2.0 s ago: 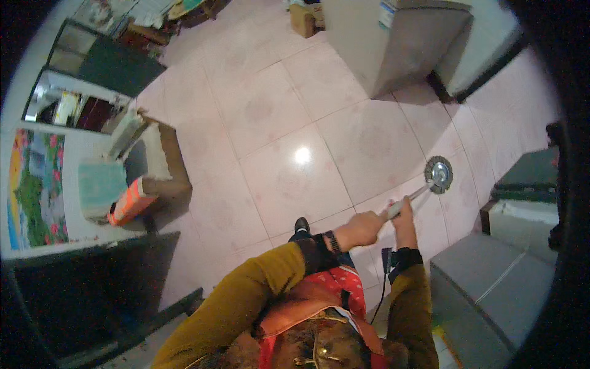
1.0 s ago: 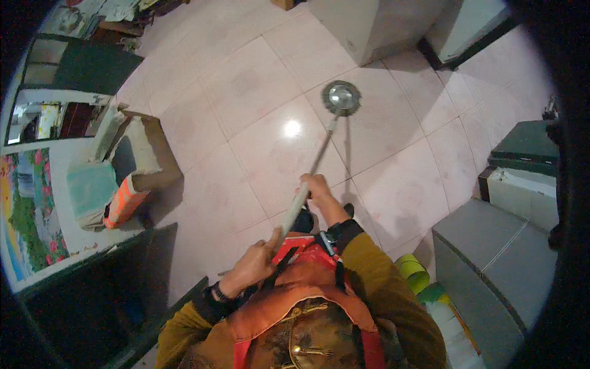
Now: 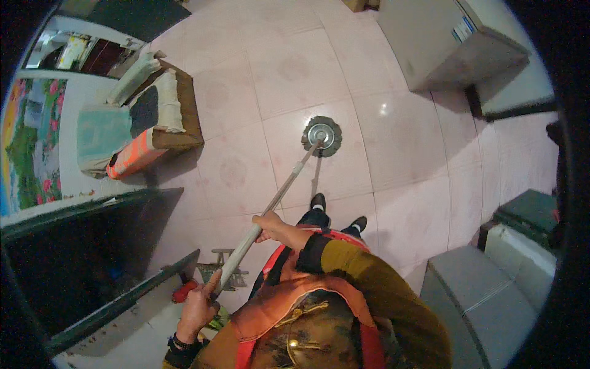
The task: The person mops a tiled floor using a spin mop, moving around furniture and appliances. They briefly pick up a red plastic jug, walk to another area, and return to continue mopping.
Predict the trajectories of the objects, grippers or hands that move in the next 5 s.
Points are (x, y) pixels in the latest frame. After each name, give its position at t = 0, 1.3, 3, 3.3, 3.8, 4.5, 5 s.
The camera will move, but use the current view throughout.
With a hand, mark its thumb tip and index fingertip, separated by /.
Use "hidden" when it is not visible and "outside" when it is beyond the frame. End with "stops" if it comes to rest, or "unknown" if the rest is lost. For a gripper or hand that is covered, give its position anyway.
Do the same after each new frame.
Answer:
spin mop with round head and grey handle: (288, 184) (334, 42) (224, 44) (243, 8) outside outside outside
left hand: (216, 301)/(220, 271) (291, 77)/(289, 60) (174, 79)/(174, 72) (209, 30)/(210, 21) (227, 11)/(227, 4) (188, 16)/(192, 9) (187, 19)/(191, 13)
right hand: (251, 219)/(254, 223) (322, 55)/(326, 63) (225, 79)/(225, 83) (246, 31)/(252, 35) (258, 13)/(259, 18) (227, 20)/(229, 25) (223, 18)/(222, 24)

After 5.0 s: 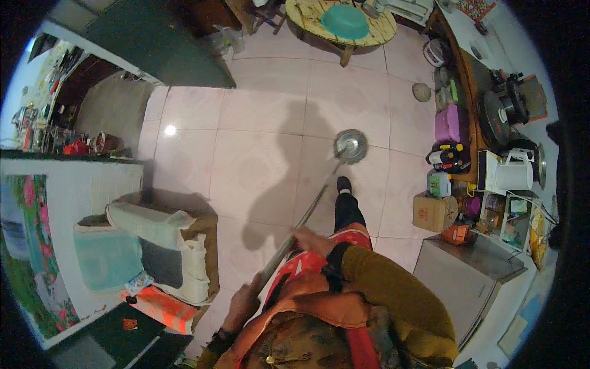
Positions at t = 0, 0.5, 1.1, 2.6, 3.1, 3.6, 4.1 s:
spin mop with round head and grey handle: (314, 203) (364, 112) (406, 129) (368, 119) (298, 158) (312, 106) (290, 178)
left hand: (258, 297)/(260, 271) (330, 180)/(333, 150) (367, 162)/(377, 141) (310, 178)/(320, 151) (299, 271)/(276, 242) (318, 182)/(304, 153) (253, 294)/(244, 259)
right hand: (289, 224)/(285, 232) (343, 128)/(345, 141) (385, 148)/(382, 157) (342, 136)/(342, 146) (278, 204)/(288, 214) (305, 126)/(312, 136) (276, 221)/(284, 226)

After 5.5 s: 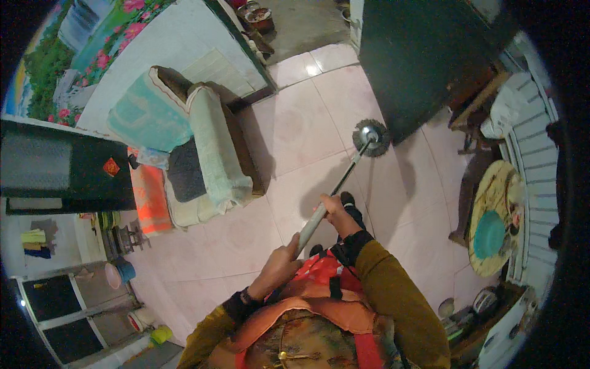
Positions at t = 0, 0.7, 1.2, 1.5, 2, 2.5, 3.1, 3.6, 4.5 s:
spin mop with round head and grey handle: (340, 183) (316, 186) (312, 120) (291, 157) (253, 157) (290, 95) (280, 80) (320, 44) (263, 136)
left hand: (297, 265)/(293, 235) (289, 303)/(274, 277) (309, 194)/(293, 176) (285, 259)/(269, 238) (280, 244)/(259, 232) (286, 147)/(272, 135) (275, 115)/(260, 110) (304, 67)/(299, 59) (245, 226)/(232, 196)
right hand: (319, 195)/(319, 200) (298, 227)/(307, 236) (309, 143)/(315, 154) (293, 189)/(301, 198) (259, 188)/(271, 193) (292, 129)/(299, 134) (276, 112)/(284, 118) (318, 67)/(322, 74) (256, 170)/(263, 178)

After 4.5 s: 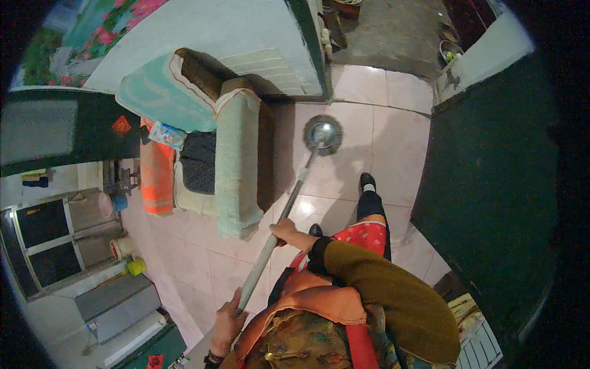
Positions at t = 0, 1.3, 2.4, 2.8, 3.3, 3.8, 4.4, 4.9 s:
spin mop with round head and grey handle: (290, 201) (347, 248) (367, 197) (302, 202) (279, 216) (359, 221) (362, 190) (387, 118)
left hand: (244, 313)/(239, 286) (243, 279)/(272, 267) (299, 275)/(309, 250) (254, 292)/(254, 269) (254, 311)/(248, 288) (298, 277)/(305, 259) (315, 287)/(308, 259) (364, 191)/(359, 160)
right hand: (270, 223)/(275, 232) (327, 236)/(319, 242) (356, 191)/(356, 198) (300, 202)/(305, 209) (280, 216)/(286, 219) (341, 219)/(334, 218) (330, 194)/(331, 203) (369, 134)/(371, 142)

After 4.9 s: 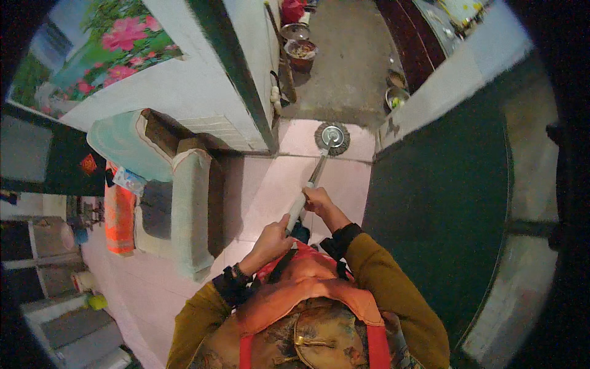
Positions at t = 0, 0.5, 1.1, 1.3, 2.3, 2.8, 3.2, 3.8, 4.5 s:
spin mop with round head and grey handle: (314, 175) (279, 161) (310, 125) (316, 124) (333, 143) (347, 138) (313, 148) (224, 196) (231, 278)
left hand: (289, 240)/(285, 214) (243, 233)/(234, 212) (271, 200)/(271, 168) (290, 204)/(289, 170) (292, 197)/(301, 169) (320, 186)/(324, 162) (285, 191)/(274, 170) (220, 267)/(200, 261) (280, 345)/(261, 346)
right hand: (301, 188)/(303, 194) (257, 178)/(262, 189) (329, 176)/(331, 179) (320, 155)/(317, 171) (316, 164)/(316, 168) (335, 150)/(334, 157) (299, 166)/(301, 168) (222, 218)/(226, 222) (252, 296)/(258, 295)

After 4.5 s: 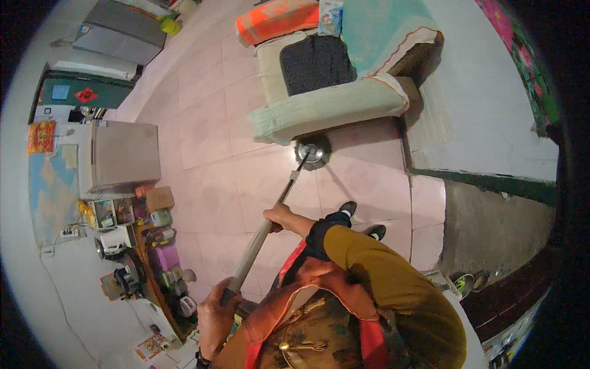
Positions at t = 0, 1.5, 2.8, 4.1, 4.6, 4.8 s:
spin mop with round head and grey handle: (281, 198) (450, 160) hidden hidden hidden hidden
left hand: (236, 297)/(227, 278) (491, 116)/(490, 93) (488, 205)/(487, 183) (516, 207)/(509, 196) (509, 264)/(502, 264) (515, 271)/(509, 272)
right hand: (264, 214)/(267, 220) (432, 259)/(426, 257) (487, 290)/(486, 290) (550, 222)/(548, 223) (548, 187)/(546, 189) (545, 178)/(542, 178)

